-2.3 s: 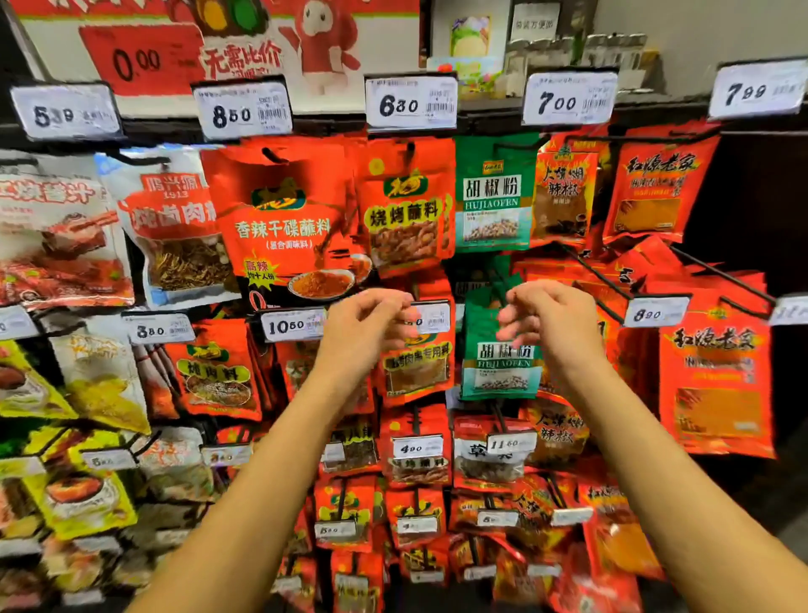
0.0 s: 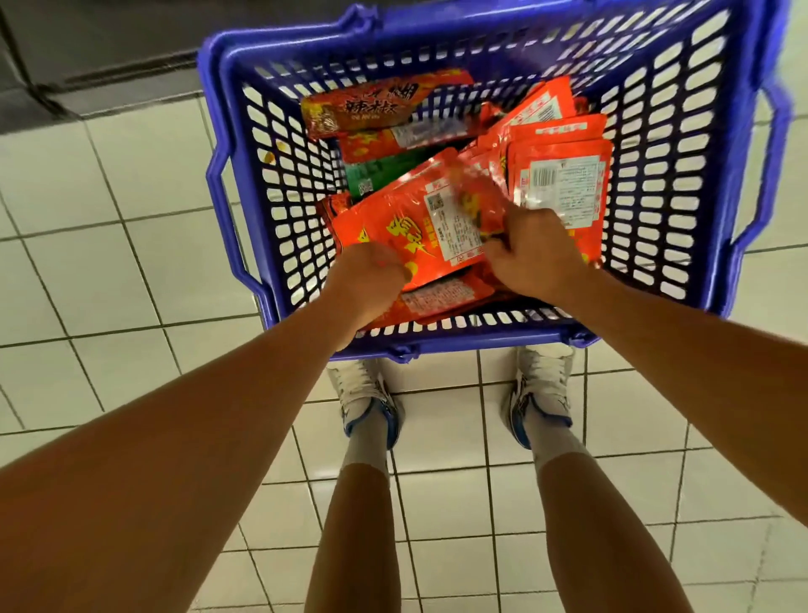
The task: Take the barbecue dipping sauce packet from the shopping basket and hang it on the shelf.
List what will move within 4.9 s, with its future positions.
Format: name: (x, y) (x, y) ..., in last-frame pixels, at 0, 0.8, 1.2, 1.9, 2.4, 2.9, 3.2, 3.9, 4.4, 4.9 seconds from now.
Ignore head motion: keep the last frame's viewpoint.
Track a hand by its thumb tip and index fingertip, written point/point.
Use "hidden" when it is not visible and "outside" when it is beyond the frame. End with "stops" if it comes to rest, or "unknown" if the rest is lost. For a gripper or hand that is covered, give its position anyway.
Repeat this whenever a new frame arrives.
orange barbecue dipping sauce packet: (477, 200) (404, 234) (414, 237) (382, 231) hidden hidden hidden hidden hidden hidden
orange barbecue dipping sauce packet: hidden (497, 211) (503, 185) (450, 230) hidden hidden hidden hidden hidden hidden
left hand: (409, 272)/(412, 271) (400, 244)/(403, 237) (409, 241)/(411, 228) (438, 238)/(429, 211) unknown
right hand: (490, 236)/(489, 219) (543, 241)/(583, 214) (509, 206)/(555, 159) (501, 293)/(498, 240) unknown

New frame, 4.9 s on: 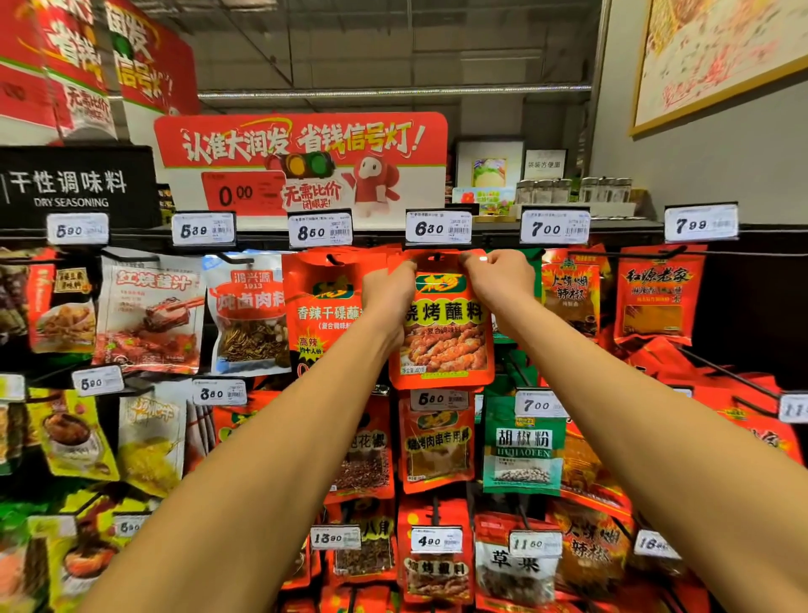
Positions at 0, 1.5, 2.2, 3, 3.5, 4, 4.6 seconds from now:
left hand: (415, 266)/(419, 277) (423, 326)/(418, 309) outside outside unknown
right hand: (464, 250)/(475, 276) (514, 324)/(505, 333) outside outside unknown

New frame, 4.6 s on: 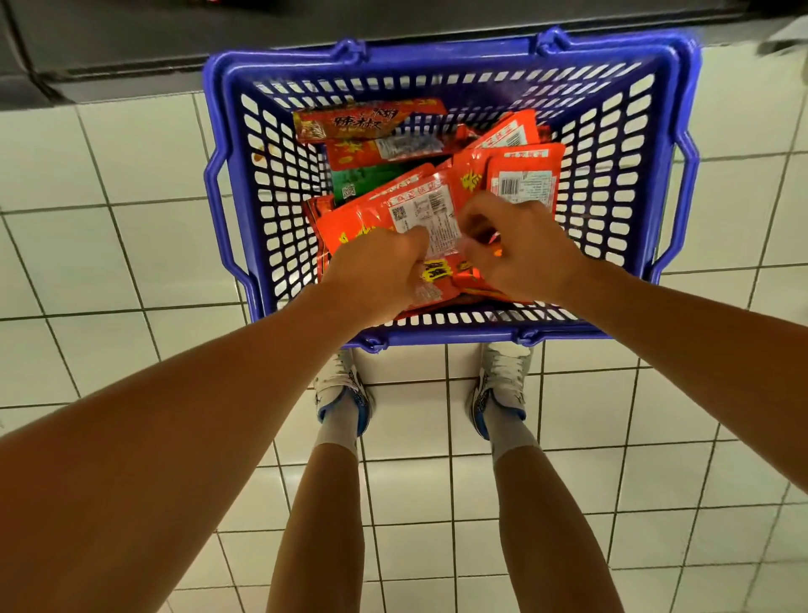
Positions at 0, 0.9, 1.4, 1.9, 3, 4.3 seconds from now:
orange barbecue dipping sauce packet: (438, 267) (384, 242) (400, 244) (418, 221) hidden hidden
orange barbecue dipping sauce packet: (524, 190) (533, 215) (562, 214) (549, 234) hidden hidden
left hand: (412, 259)/(416, 249) (357, 258)/(370, 240) (369, 261)/(382, 247) (381, 237)/(406, 207) unknown
right hand: (469, 231)/(468, 220) (528, 257)/(509, 209) (543, 241)/(554, 219) (587, 230)/(600, 190) unknown

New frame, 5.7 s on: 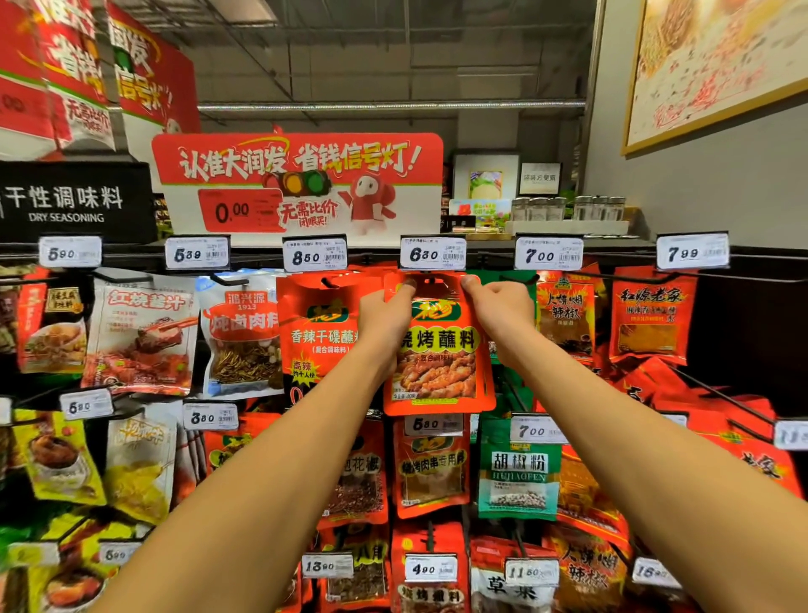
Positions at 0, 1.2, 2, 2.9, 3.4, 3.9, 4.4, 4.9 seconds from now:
orange barbecue dipping sauce packet: (436, 345) (430, 327) (408, 283) stops
left hand: (412, 286)/(413, 301) (429, 347)/(401, 320) (420, 445)/(434, 452) outside unknown
right hand: (468, 274)/(478, 309) (449, 310)/(454, 331) (543, 452)/(538, 462) outside outside outside outside outside

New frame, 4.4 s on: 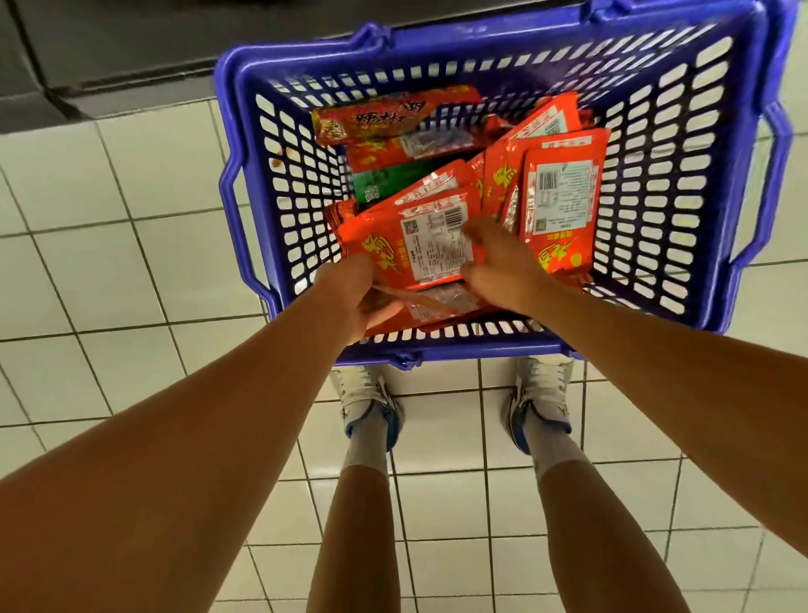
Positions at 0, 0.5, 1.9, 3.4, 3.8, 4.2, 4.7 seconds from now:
orange barbecue dipping sauce packet: (410, 300) (426, 305) hidden hidden hidden hidden hidden
right hand: (461, 272)/(456, 233) (453, 253)/(460, 251) unknown

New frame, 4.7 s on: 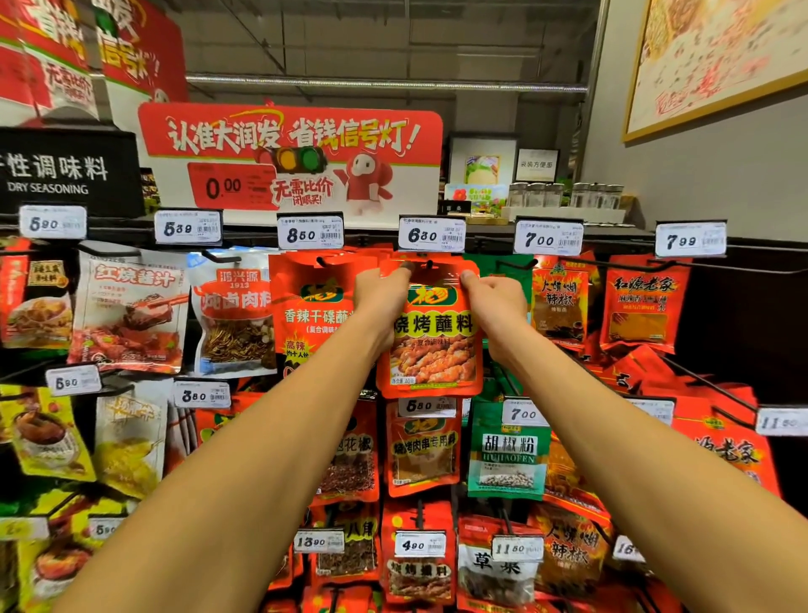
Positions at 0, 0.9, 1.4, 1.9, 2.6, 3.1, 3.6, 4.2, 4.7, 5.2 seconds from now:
orange barbecue dipping sauce packet: (432, 329) (429, 313) (432, 313) (432, 309) hidden hidden hidden hidden hidden hidden
left hand: (410, 265)/(407, 277) (414, 327)/(391, 300) (424, 328)/(398, 306) (411, 426)/(426, 432) outside outside outside outside outside outside
right hand: (465, 269)/(459, 294) (451, 296)/(449, 304) (467, 317)/(466, 325) (532, 437)/(526, 450) outside outside outside outside outside outside

